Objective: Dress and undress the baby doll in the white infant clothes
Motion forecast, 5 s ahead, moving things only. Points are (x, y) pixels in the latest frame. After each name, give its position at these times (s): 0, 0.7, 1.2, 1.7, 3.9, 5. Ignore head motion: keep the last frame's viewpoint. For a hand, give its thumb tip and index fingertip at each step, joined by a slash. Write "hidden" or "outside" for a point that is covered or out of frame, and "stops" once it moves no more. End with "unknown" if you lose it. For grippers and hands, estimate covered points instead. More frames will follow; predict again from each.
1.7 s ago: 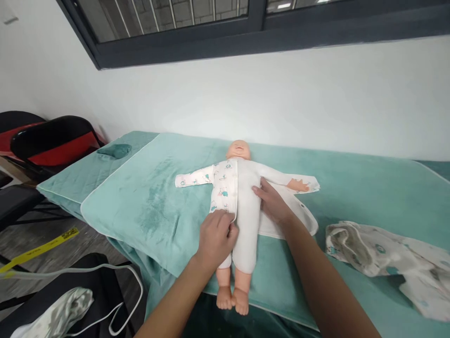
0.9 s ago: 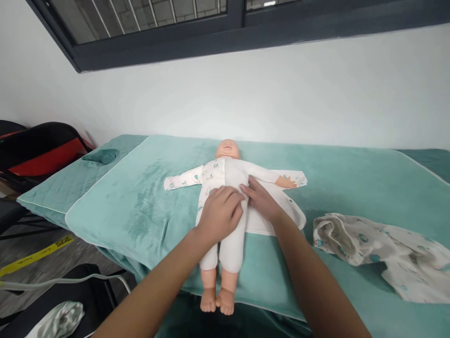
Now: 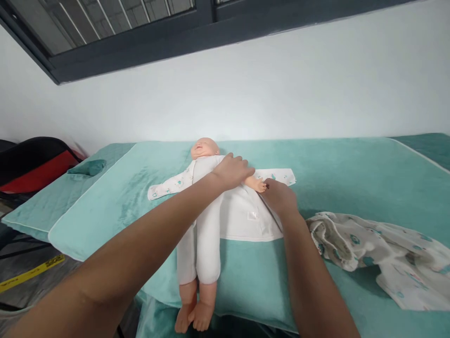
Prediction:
baby doll: (204, 214) (201, 213) (205, 215) (204, 214) (169, 209) (62, 227)
white printed baby shirt: (238, 208) (237, 206) (233, 203) (209, 193) (195, 180) (167, 177)
white printed baby pants: (380, 252) (380, 252) (380, 252) (380, 252) (380, 252) (239, 193)
left hand: (236, 176)/(242, 179) (238, 179)/(243, 170) (248, 175)/(252, 173) (203, 166)/(205, 165) (185, 199)/(184, 179) (171, 215)/(170, 199)
right hand: (261, 187)/(265, 194) (282, 164)/(281, 177) (254, 186)/(254, 182) (235, 223)/(220, 205) (221, 194)/(223, 178) (204, 186)/(203, 175)

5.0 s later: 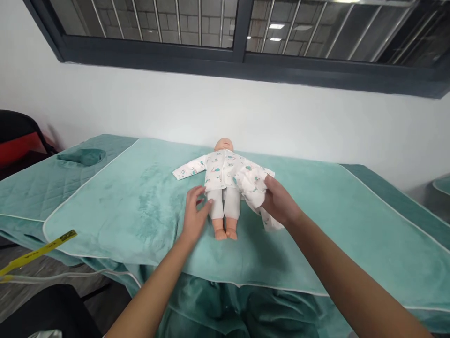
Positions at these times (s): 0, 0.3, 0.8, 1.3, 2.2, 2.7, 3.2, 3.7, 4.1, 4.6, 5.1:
white printed baby pants: (255, 191) (223, 189) (220, 198) (203, 187) (222, 231) (221, 227) (227, 235) (228, 228) (219, 250) (231, 249) (227, 229)
left hand: (212, 201)/(209, 189) (228, 199)/(203, 166) (191, 177)/(191, 168) unknown
right hand: (264, 176)/(247, 171) (221, 199)/(211, 170) (204, 179)/(200, 174) (249, 119)/(274, 139) (231, 226)/(227, 219) (232, 199)/(224, 201) (237, 182)/(225, 188) (240, 199)/(227, 195) (230, 248)/(226, 239) (243, 233)/(238, 226) (248, 210)/(244, 202)

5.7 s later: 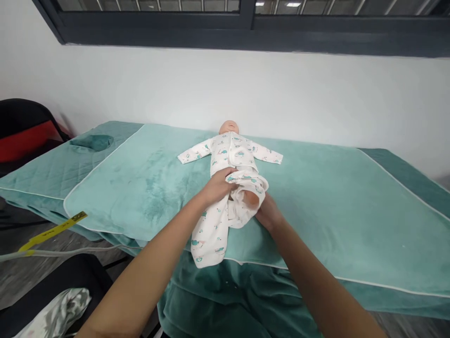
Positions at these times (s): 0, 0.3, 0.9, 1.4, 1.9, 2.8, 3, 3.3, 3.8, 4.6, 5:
white printed baby pants: (227, 207) (227, 205) (229, 203) (235, 211) (231, 197) stops
left hand: (237, 187)/(243, 178) (233, 182)/(233, 179) (226, 168)/(219, 175) (241, 204)/(243, 202) (236, 164)/(235, 164) (240, 182)/(240, 178) (237, 166)/(237, 165) (235, 170)/(235, 169) (230, 173)/(234, 171) (228, 178)/(232, 178) (228, 179)/(230, 175)
right hand: (250, 188)/(246, 182) (253, 181)/(249, 180) (258, 174)/(255, 178) (260, 178)/(257, 176) (257, 178)/(258, 174) (245, 164)/(248, 160) (236, 167)/(233, 162) (231, 176)/(228, 174) (229, 187)/(220, 177) (229, 178)/(224, 176) (230, 190)/(223, 183)

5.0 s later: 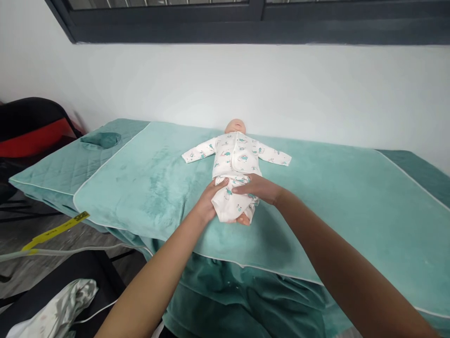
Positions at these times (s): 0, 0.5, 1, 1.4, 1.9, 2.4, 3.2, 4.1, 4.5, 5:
white printed baby pants: (233, 199) (238, 196) (234, 203) (229, 226) (229, 225) (226, 218) (220, 208) (224, 202) stops
left hand: (231, 181)/(234, 176) (240, 186)/(242, 184) (230, 189)/(233, 189) (230, 221)/(230, 217) (227, 226)/(223, 225) (221, 213)/(219, 216) (206, 178)/(209, 190) (211, 200)/(211, 191) (209, 197)/(209, 185) (212, 193)/(210, 190)
right hand: (233, 192)/(226, 184) (244, 184)/(237, 180) (229, 191)/(228, 190) (232, 211)/(233, 208) (233, 212)/(232, 209) (232, 206)/(234, 207) (228, 209)/(233, 209) (229, 198)/(230, 195) (228, 189)/(228, 185) (230, 191)/(229, 187)

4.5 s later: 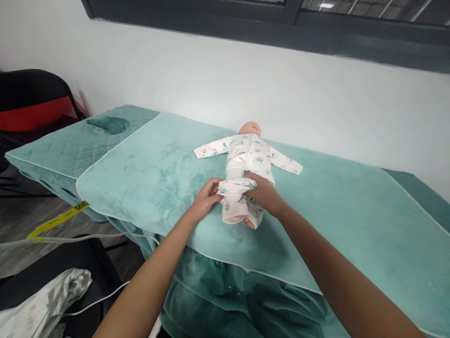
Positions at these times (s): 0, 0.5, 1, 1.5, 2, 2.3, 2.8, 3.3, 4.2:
left hand: (225, 197)/(225, 185) (228, 193)/(225, 190) (225, 173)/(224, 171) (220, 172)/(218, 170) (234, 174)/(234, 165) (243, 177)/(242, 160) (197, 160)/(199, 158) (220, 172)/(223, 164) (214, 148)/(212, 143)
right hand: (244, 191)/(244, 187) (245, 193)/(243, 189) (242, 195)/(237, 187) (243, 180)/(246, 176) (254, 176)/(252, 174) (275, 158)/(277, 163) (281, 184)/(283, 186) (280, 186)/(282, 180) (279, 164)/(279, 166)

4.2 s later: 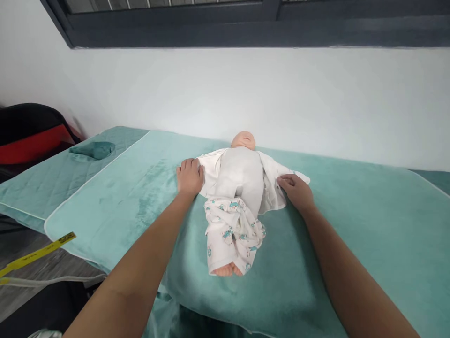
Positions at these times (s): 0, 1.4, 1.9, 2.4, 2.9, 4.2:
left hand: (202, 168)/(199, 162) (191, 166)/(193, 159) (209, 199)/(213, 194) (215, 204)/(218, 200) (218, 205)/(217, 203) (212, 214)/(213, 215)
right hand: (279, 180)/(280, 181) (267, 185)/(264, 184) (272, 208)/(270, 203) (263, 200)/(264, 203) (273, 219)/(273, 223) (252, 237)/(256, 238)

